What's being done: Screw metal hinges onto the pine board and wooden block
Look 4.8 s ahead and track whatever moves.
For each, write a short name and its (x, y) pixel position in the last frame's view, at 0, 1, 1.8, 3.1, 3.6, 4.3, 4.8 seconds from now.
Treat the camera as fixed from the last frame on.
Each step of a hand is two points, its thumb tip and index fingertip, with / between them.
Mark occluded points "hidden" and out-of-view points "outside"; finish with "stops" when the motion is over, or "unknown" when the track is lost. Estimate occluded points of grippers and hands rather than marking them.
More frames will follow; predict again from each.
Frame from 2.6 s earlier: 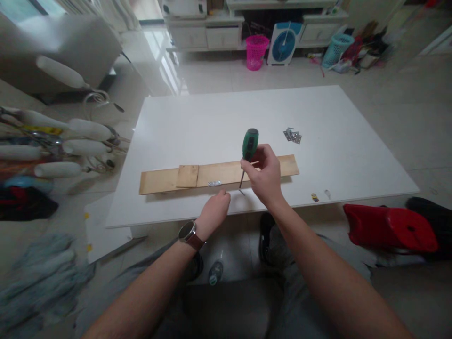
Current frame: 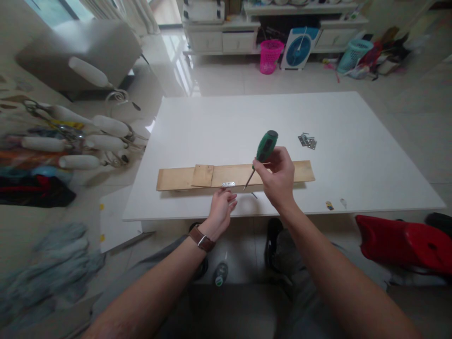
green-handled screwdriver: (263, 153) (262, 155) (270, 152) (269, 152) (270, 152) (260, 157) (251, 164)
small wooden block: (203, 176) (203, 176) (220, 184) (236, 205) (233, 200) stops
small metal screw: (245, 187) (243, 187) (249, 185) (248, 188) (249, 188) (239, 192) (231, 192)
left hand: (232, 195)/(227, 189) (212, 180)/(198, 168) (220, 182)/(220, 181) (236, 201)/(227, 190) (231, 196)/(220, 190) (226, 195)/(223, 193) (227, 195)/(224, 192)
right hand: (253, 160)/(262, 155) (251, 162)/(261, 156) (258, 158)/(270, 153) (259, 159)/(269, 154) (259, 159)/(270, 154) (250, 164)/(260, 160) (241, 172)/(249, 164)

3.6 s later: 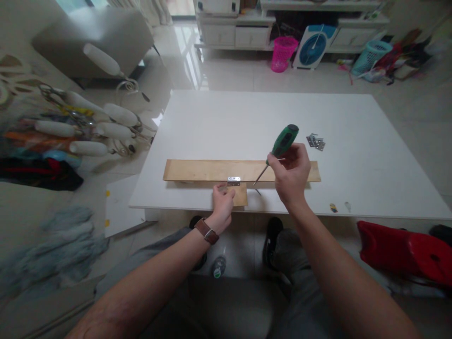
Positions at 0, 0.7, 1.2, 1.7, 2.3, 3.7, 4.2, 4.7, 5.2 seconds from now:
green-handled screwdriver: (280, 149) (269, 153) (260, 159) (257, 159) (254, 161) (249, 159) (247, 159) (245, 153) (247, 154)
small metal screw: (255, 183) (245, 187) (238, 186) (236, 185) stops
right hand: (268, 155)/(279, 151) (258, 159)/(269, 155) (249, 167)/(258, 159) (248, 168)/(255, 160) (245, 169)/(252, 161) (243, 170)/(247, 156) (239, 169)/(249, 152) (240, 163)/(245, 145) (241, 163)/(252, 145)

